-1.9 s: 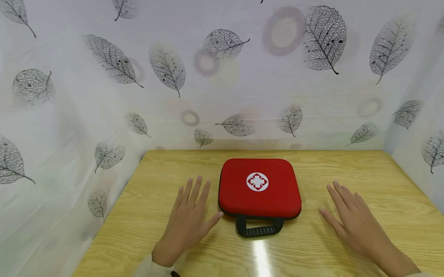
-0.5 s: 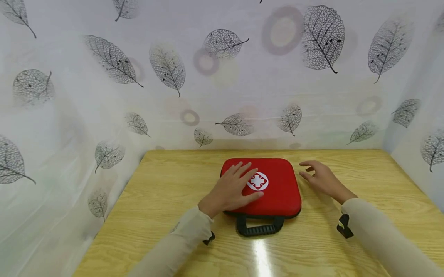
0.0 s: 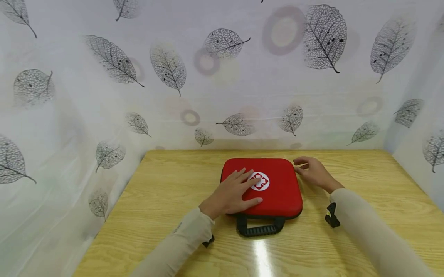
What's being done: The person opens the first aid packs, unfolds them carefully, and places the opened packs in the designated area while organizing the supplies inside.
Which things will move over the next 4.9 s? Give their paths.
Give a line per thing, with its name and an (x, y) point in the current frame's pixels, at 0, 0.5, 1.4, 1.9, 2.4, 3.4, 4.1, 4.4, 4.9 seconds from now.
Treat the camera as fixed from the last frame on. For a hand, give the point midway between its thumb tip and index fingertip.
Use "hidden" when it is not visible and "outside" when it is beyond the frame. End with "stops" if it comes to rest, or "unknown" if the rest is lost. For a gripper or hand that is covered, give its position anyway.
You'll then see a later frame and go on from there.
right hand: (293, 166) (291, 165) (287, 168) (288, 169) (289, 170) (291, 170) (292, 170) (293, 172) (297, 178)

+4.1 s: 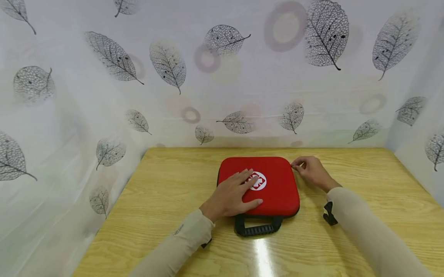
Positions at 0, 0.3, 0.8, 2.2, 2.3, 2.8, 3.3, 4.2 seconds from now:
right hand: (292, 168) (293, 170) (297, 176) (305, 209) (305, 211) (303, 218) (303, 219) (298, 223)

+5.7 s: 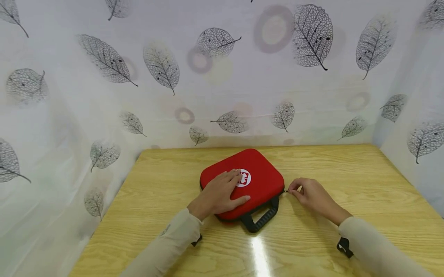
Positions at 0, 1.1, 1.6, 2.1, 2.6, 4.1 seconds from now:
right hand: (290, 192) (281, 175) (276, 170) (273, 166) (271, 163) (277, 177)

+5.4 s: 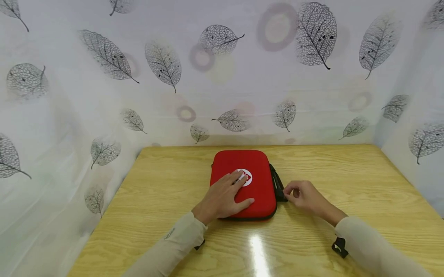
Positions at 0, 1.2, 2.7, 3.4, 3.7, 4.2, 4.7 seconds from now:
right hand: (285, 197) (279, 221) (285, 207) (289, 185) (288, 179) (283, 171) (279, 168)

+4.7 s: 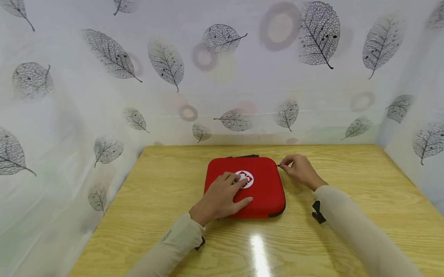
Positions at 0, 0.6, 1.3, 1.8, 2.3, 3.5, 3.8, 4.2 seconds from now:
right hand: (281, 167) (281, 169) (285, 177) (288, 188) (292, 202) (291, 212) (292, 207) (292, 197)

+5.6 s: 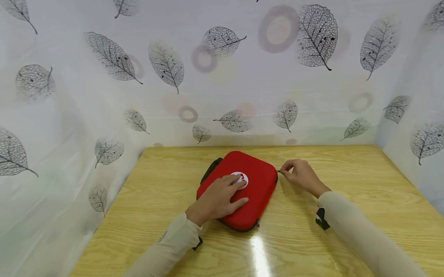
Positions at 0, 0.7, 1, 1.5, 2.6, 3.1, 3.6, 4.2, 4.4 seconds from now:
red first aid kit case: (239, 189) (242, 191) (244, 190) (245, 190) (254, 187) stops
left hand: (246, 192) (251, 195) (253, 194) (254, 194) (265, 189) (264, 188) (239, 188) (224, 204) (224, 207)
right hand: (282, 173) (279, 167) (279, 167) (281, 169) (286, 170) (285, 170) (286, 168) (284, 179) (281, 183)

